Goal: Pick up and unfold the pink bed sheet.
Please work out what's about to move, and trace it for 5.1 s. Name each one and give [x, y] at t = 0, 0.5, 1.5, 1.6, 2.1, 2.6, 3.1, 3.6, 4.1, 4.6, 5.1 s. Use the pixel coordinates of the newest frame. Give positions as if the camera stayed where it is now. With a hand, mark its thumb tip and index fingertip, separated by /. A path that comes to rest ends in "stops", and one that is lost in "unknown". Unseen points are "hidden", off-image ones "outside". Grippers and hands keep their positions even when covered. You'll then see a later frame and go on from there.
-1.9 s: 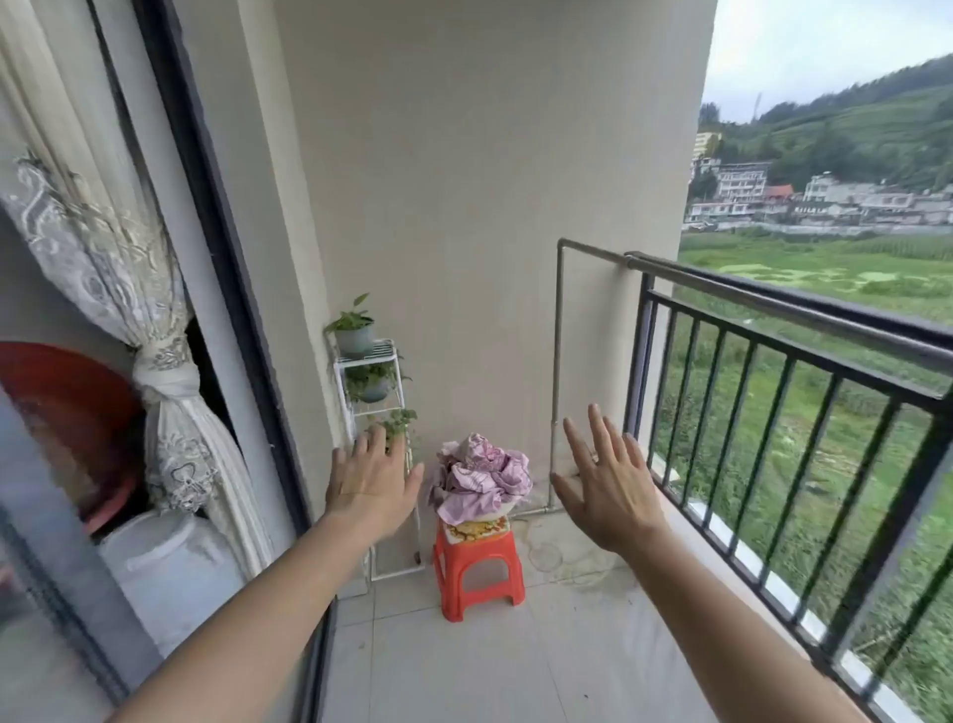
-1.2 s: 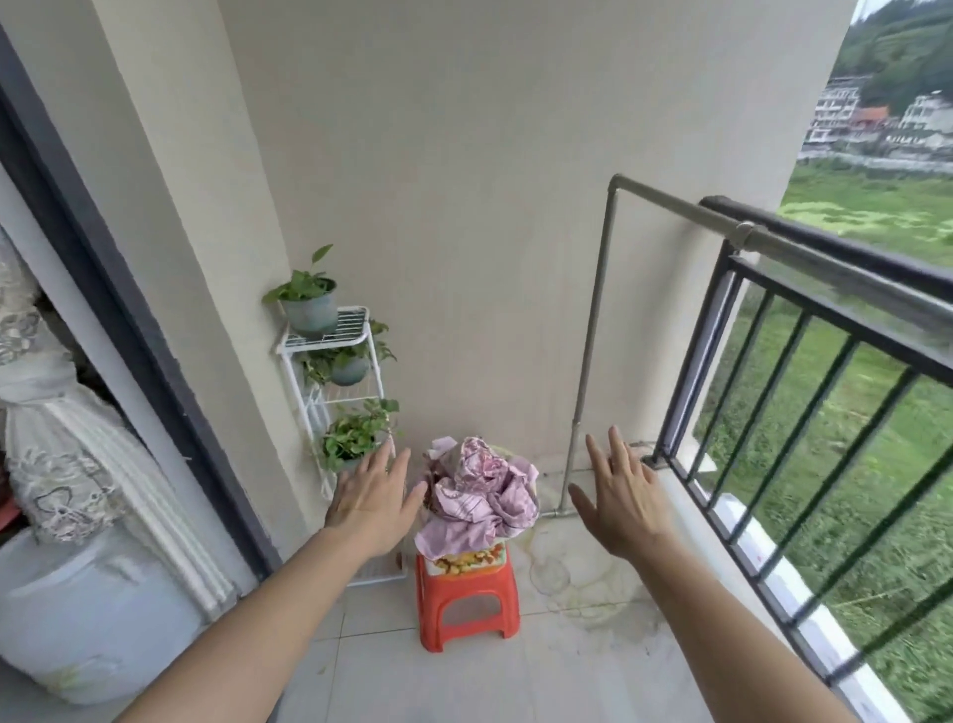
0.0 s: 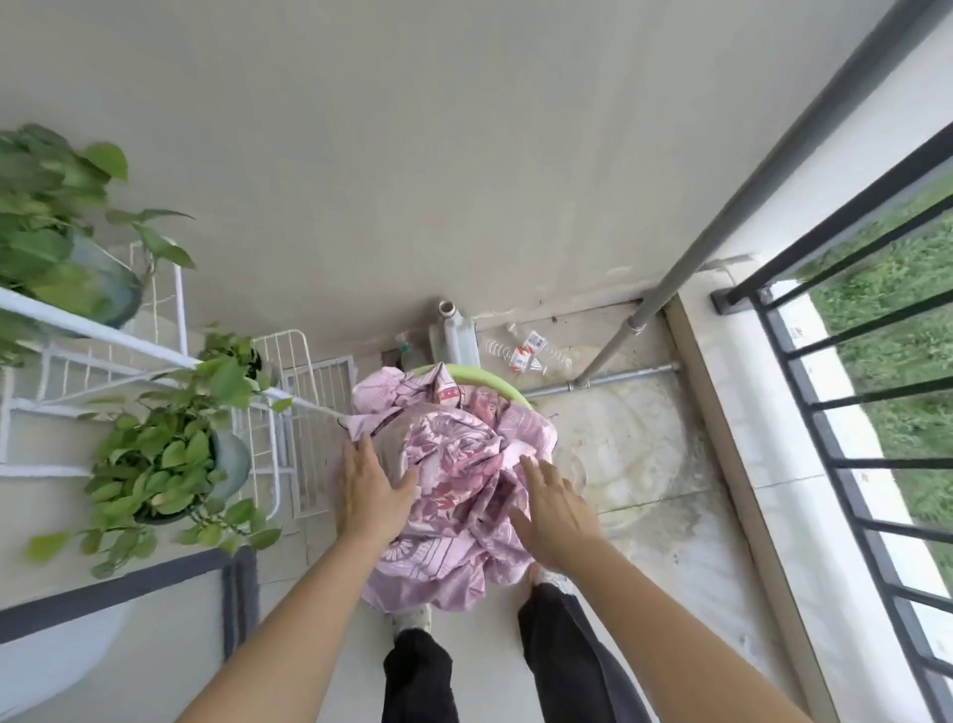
pink patterned bed sheet: [451, 484] [440, 489] [316, 440] [326, 488] [278, 613] hidden hidden hidden hidden hidden hidden
left hand: [416, 462]/[360, 428] [372, 472]/[376, 502] unknown
right hand: [511, 502]/[524, 453] [459, 502]/[456, 459] [578, 281]/[588, 328] [523, 336]/[575, 371] [351, 619]/[574, 321] unknown

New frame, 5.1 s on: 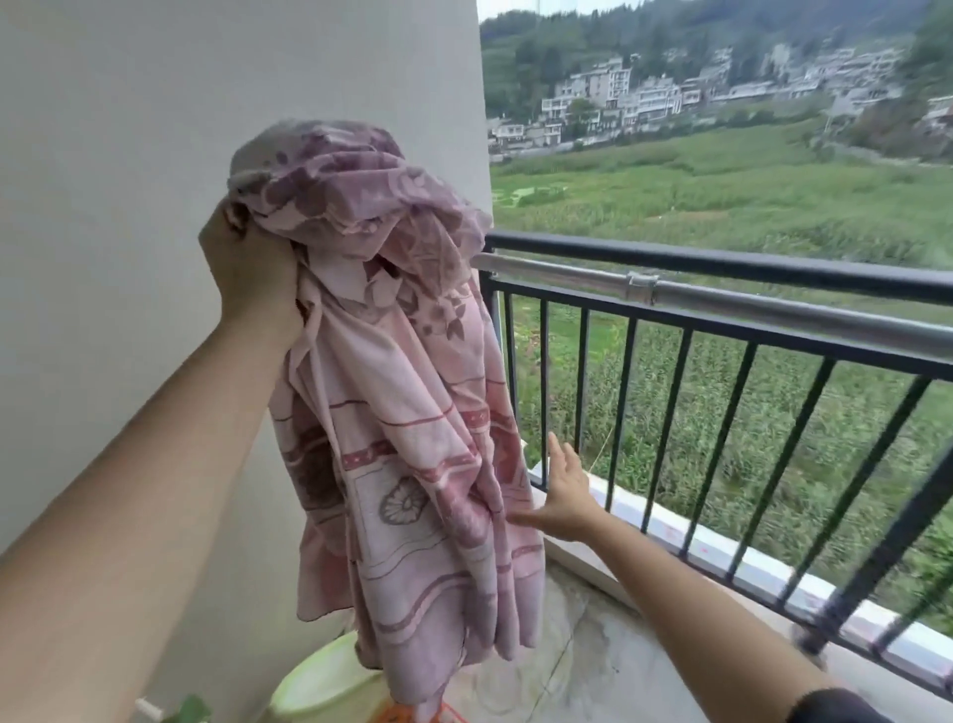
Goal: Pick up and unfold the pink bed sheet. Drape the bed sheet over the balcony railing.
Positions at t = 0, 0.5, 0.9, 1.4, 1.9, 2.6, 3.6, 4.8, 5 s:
pink patterned bed sheet: [402, 402] [419, 476] [495, 427] [472, 449] [427, 460] [423, 436] [347, 425] [291, 471] [300, 486]
left hand: [280, 208]/[284, 207] [259, 316]/[250, 329] [427, 378]/[402, 364] [366, 370]/[309, 366] [371, 365]/[388, 365] [264, 338]/[279, 363] [271, 333]/[267, 399] [157, 271]/[122, 304] [160, 290]/[119, 320]
right hand: [501, 514]/[552, 432] [494, 315]/[489, 334] [456, 164]/[467, 154] [547, 212]/[538, 202] [464, 275]/[447, 255] [443, 218]/[444, 240] [387, 196]/[392, 209] [380, 588]/[375, 580] [417, 526]/[415, 521]

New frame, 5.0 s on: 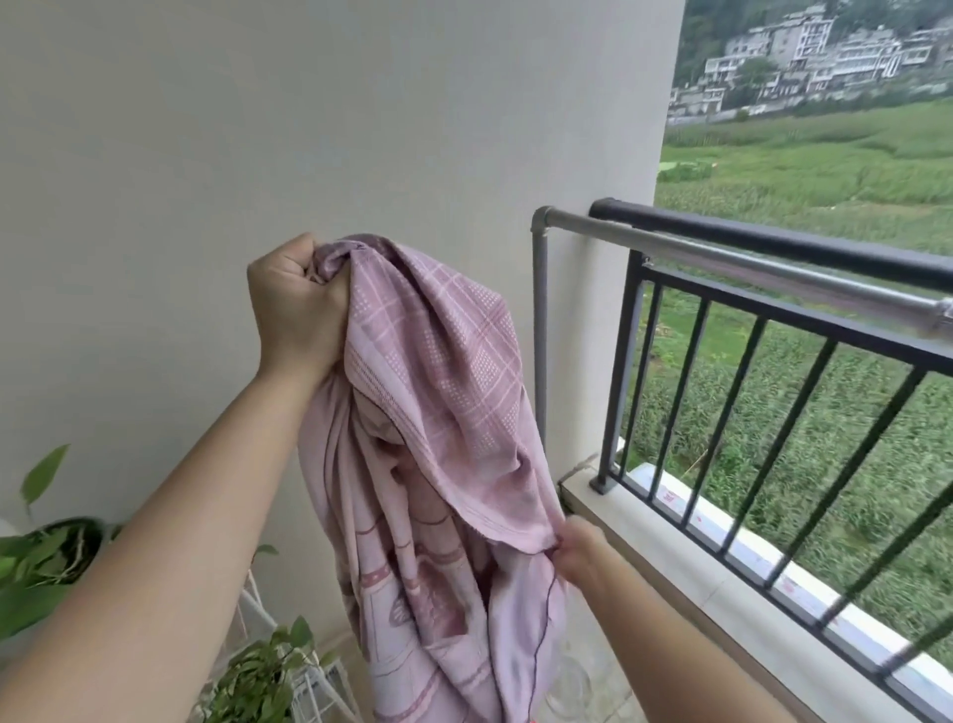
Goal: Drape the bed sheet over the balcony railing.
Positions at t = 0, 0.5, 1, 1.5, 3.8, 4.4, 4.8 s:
pink patterned bed sheet: [439, 477] [437, 479] [370, 395] [419, 294] [735, 353] [670, 370] [656, 336]
left hand: [349, 254]/[309, 283] [294, 300]/[271, 329] [275, 290]/[261, 321] [335, 217]/[322, 248] [635, 119]/[624, 133] [587, 193]/[568, 176] [503, 179]/[487, 205]
right hand: [538, 536]/[534, 527] [612, 404]/[628, 412] [413, 219]/[400, 207] [555, 49]/[554, 53] outside [656, 233]/[674, 245] outside

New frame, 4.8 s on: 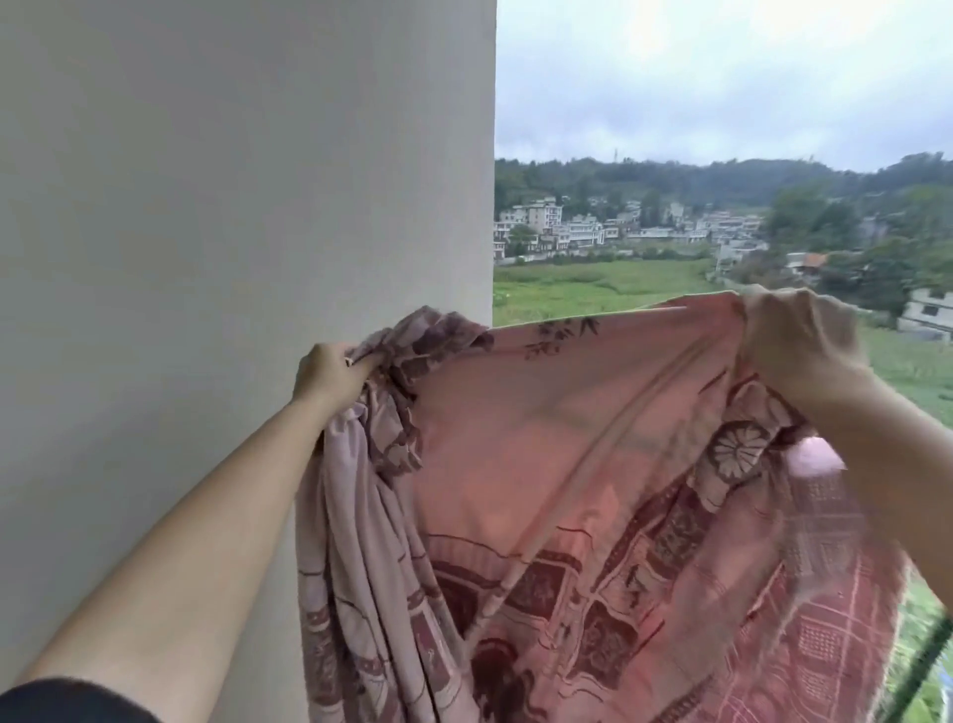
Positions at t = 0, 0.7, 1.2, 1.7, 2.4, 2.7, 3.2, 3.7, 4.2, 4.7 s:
pink patterned bed sheet: [573, 514] [547, 473] [507, 499] [509, 391] [622, 537] [606, 567] [622, 582] [845, 659] [893, 678] [905, 667]
left hand: [382, 352]/[364, 379] [474, 288]/[444, 297] [319, 484]/[295, 454] [350, 203]/[343, 210] [558, 382]/[529, 418] [691, 416]/[668, 431] [813, 479]/[777, 474] [882, 442]/[891, 435] outside outside
right hand: [765, 321]/[757, 329] [572, 354]/[556, 365] [470, 377]/[476, 369] [622, 214]/[630, 225] [654, 386]/[686, 415] [858, 439]/[914, 507] [909, 482]/[895, 503] [936, 462]/[886, 455] outside outside

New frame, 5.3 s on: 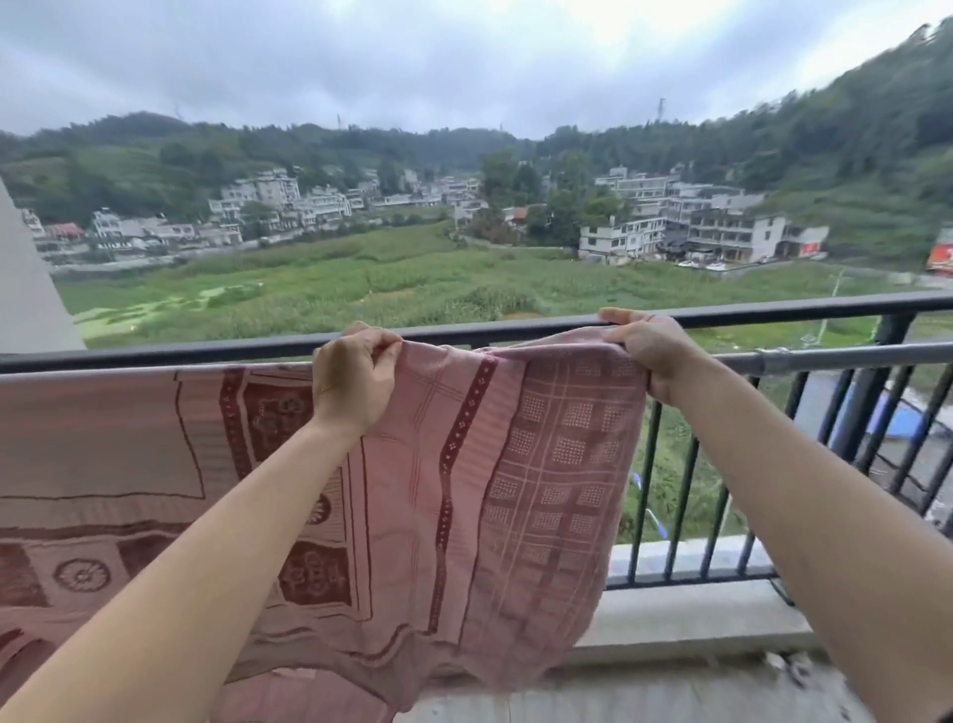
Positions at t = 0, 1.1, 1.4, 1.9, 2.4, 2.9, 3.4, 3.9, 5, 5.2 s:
pink patterned bed sheet: [335, 514] [438, 489] [462, 489] [522, 489] [405, 533] [219, 531] [31, 531] outside [76, 492] [99, 486]
left hand: [395, 344]/[399, 345] [553, 306]/[539, 325] [570, 354]/[562, 365] [673, 319]/[667, 331] [446, 340]/[432, 354] [21, 475]/outside outside outside outside outside
right hand: [606, 343]/[600, 320] [666, 334]/[677, 314] [657, 349]/[684, 335] [791, 349]/[799, 362] [597, 361]/[602, 369] [239, 392]/[264, 367] outside outside outside/[45, 386] [16, 406]/[19, 372]

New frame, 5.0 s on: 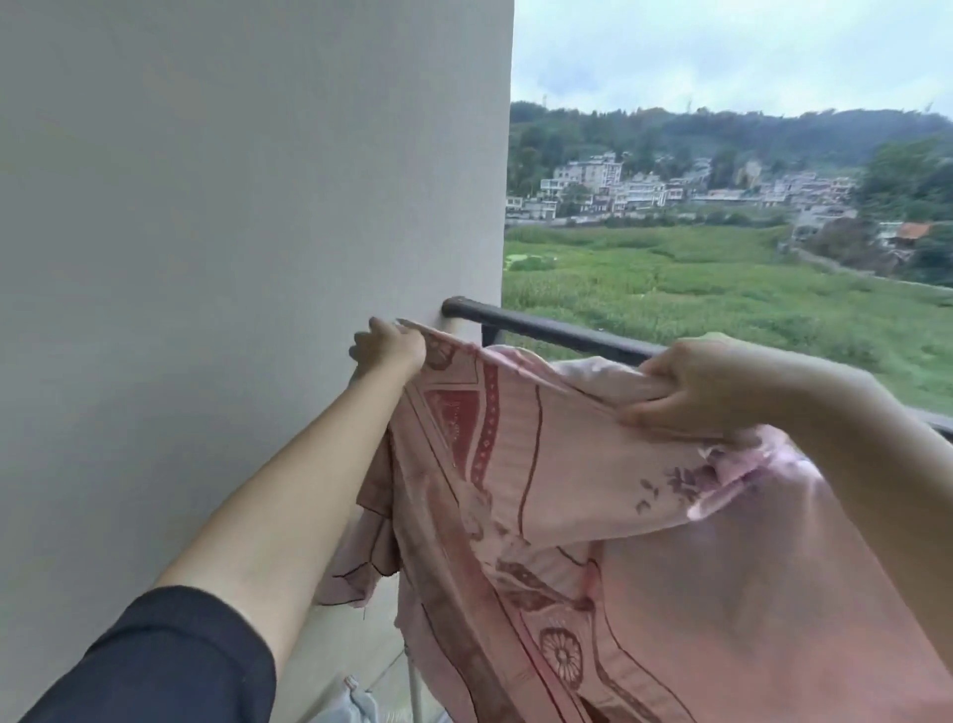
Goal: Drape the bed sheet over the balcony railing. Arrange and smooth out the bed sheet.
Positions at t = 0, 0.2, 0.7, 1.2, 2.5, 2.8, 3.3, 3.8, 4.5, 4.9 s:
pink patterned bed sheet: [610, 544] [639, 553] [752, 638] [788, 717] [750, 635] [651, 591] [555, 577] [691, 675] [661, 642] [635, 614]
left hand: [397, 323]/[386, 333] [444, 350]/[399, 342] [413, 344]/[417, 344] [105, 150]/[78, 82] [438, 357]/[387, 334] [423, 311]/[421, 330] [111, 355]/[103, 354] [409, 382]/[384, 363] [381, 337]/[374, 340] [328, 533]/[330, 527]
right hand: [620, 414]/[647, 409] [636, 437]/[625, 382] [747, 489]/[819, 505] [873, 427]/[874, 445] [668, 488]/[682, 418] [548, 436]/[582, 376] [490, 438]/[526, 376] [680, 496]/[712, 426] [655, 496]/[691, 427] [652, 493]/[682, 421]

